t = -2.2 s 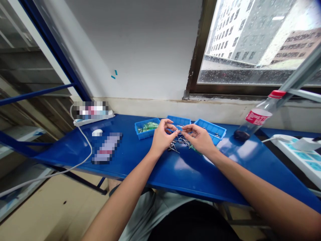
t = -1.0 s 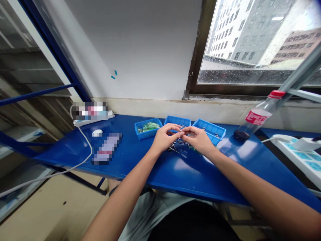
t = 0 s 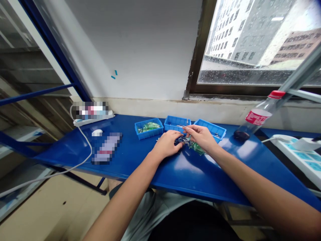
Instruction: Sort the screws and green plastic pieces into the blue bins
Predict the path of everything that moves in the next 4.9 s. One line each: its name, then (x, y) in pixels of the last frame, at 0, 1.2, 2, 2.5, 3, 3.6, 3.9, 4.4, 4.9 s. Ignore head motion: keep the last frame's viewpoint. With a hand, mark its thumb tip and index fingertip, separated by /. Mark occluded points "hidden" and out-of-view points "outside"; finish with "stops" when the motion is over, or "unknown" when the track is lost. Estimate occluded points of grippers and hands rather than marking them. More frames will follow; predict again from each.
left hand: (184, 144)/(185, 137) (178, 139)/(183, 138) (177, 140)/(181, 141) (177, 142)/(181, 142) (178, 135)/(181, 127) (183, 132)/(188, 131) (180, 133)/(182, 126) (181, 138)/(183, 126) (181, 132)/(178, 120)
right hand: (185, 128)/(184, 131) (185, 128)/(184, 134) (185, 128)/(184, 135) (184, 129)/(184, 135) (183, 136)/(181, 133) (184, 135)/(183, 134) stops

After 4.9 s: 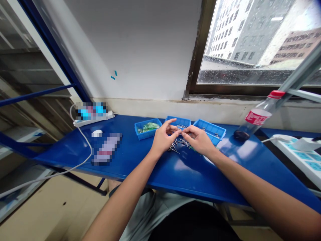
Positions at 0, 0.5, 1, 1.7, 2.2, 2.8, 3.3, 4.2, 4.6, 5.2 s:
silver screw: (180, 130) (180, 129) (182, 128) (184, 128) (188, 126) (192, 123) hidden hidden hidden hidden
left hand: (181, 132)/(177, 120) (180, 131)/(177, 131) (182, 131)/(183, 130) (184, 133)/(187, 128) (185, 144)/(186, 137) (198, 157)/(200, 148) (181, 132)/(185, 131) (181, 133)/(186, 128) (179, 130)/(180, 124) (182, 130)/(181, 129)
right hand: (183, 134)/(182, 135) (182, 133)/(180, 136) (181, 134)/(178, 134) (183, 133)/(183, 134) (187, 126)/(187, 133) (195, 121)/(191, 127) (191, 123)/(189, 123) (186, 127)/(184, 123) (183, 132)/(182, 128) (186, 129)/(188, 128)

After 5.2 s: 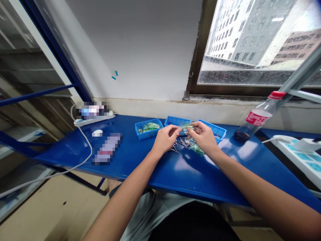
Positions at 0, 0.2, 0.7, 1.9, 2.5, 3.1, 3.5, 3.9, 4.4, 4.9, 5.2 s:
green plastic piece: (185, 127) (179, 127) (180, 130) (179, 128) (177, 127) (153, 124) hidden hidden hidden hidden hidden
left hand: (182, 131)/(181, 129) (184, 133)/(184, 128) (182, 134)/(180, 122) (180, 132)/(178, 124) (180, 130)/(180, 126) (149, 125)/(154, 121) (156, 126)/(157, 123) (163, 130)/(161, 128) (176, 131)/(177, 133) (179, 136)/(182, 133) (180, 137)/(183, 135)
right hand: (187, 129)/(188, 128) (181, 138)/(181, 130) (183, 132)/(182, 131) (184, 131)/(183, 130) (182, 134)/(182, 128) (183, 132)/(182, 131) (178, 143)/(174, 140) (174, 152)/(168, 150) (175, 151)/(174, 152) (181, 135)/(182, 132) (182, 135)/(182, 133)

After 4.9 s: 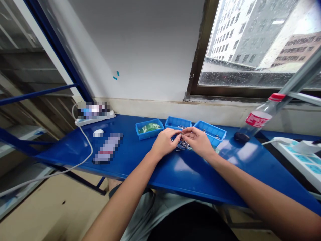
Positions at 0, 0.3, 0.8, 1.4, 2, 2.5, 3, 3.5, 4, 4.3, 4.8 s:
left hand: (180, 136)/(182, 133) (181, 138)/(184, 136) (180, 136)/(183, 132) (183, 136)/(185, 134) (178, 137)/(182, 131) (183, 136)/(184, 136) (179, 137)/(182, 133) (179, 136)/(182, 134) (180, 135)/(180, 131) (179, 134)/(181, 131) (178, 131)/(174, 126)

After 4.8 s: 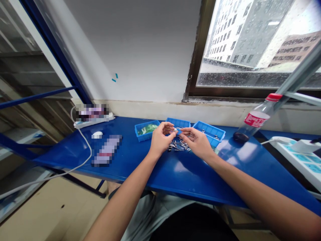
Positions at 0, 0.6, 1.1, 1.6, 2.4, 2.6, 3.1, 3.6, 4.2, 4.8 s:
silver screw: (178, 129) (177, 127) (180, 130) (187, 128) hidden hidden hidden hidden hidden hidden
left hand: (177, 132)/(173, 127) (173, 127)/(167, 123) (179, 137)/(179, 132) (182, 140)/(183, 135) (168, 131)/(176, 127) (169, 129)/(175, 125) (174, 131)/(176, 128) (177, 134)/(180, 134) (180, 136)/(182, 134) (178, 137)/(181, 130)
right hand: (181, 135)/(180, 132) (181, 136)/(180, 133) (180, 136)/(181, 134) (190, 131)/(187, 130) (173, 150)/(169, 147) (167, 159)/(162, 159) (176, 148)/(174, 149) (181, 138)/(178, 137) (183, 136)/(181, 133) (182, 137)/(182, 133)

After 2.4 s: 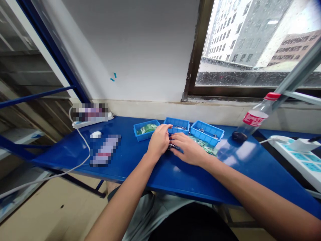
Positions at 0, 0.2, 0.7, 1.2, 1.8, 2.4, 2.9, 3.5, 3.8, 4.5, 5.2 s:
left hand: (167, 130)/(174, 127) (168, 128)/(174, 125) (172, 131)/(175, 127) (175, 134)/(179, 133) (178, 136)/(181, 133) (177, 137)/(180, 130) (180, 134)/(181, 134) (177, 138)/(180, 134) (178, 136)/(181, 132) (177, 138)/(180, 133) (175, 135)/(179, 130)
right hand: (172, 150)/(168, 147) (166, 159)/(161, 159) (175, 148)/(172, 148) (180, 138)/(176, 136) (182, 136)/(179, 132) (180, 137)/(181, 133) (182, 137)/(180, 136) (180, 137)/(180, 134) (181, 138)/(179, 135) (179, 136)/(180, 136) (180, 136)/(178, 129)

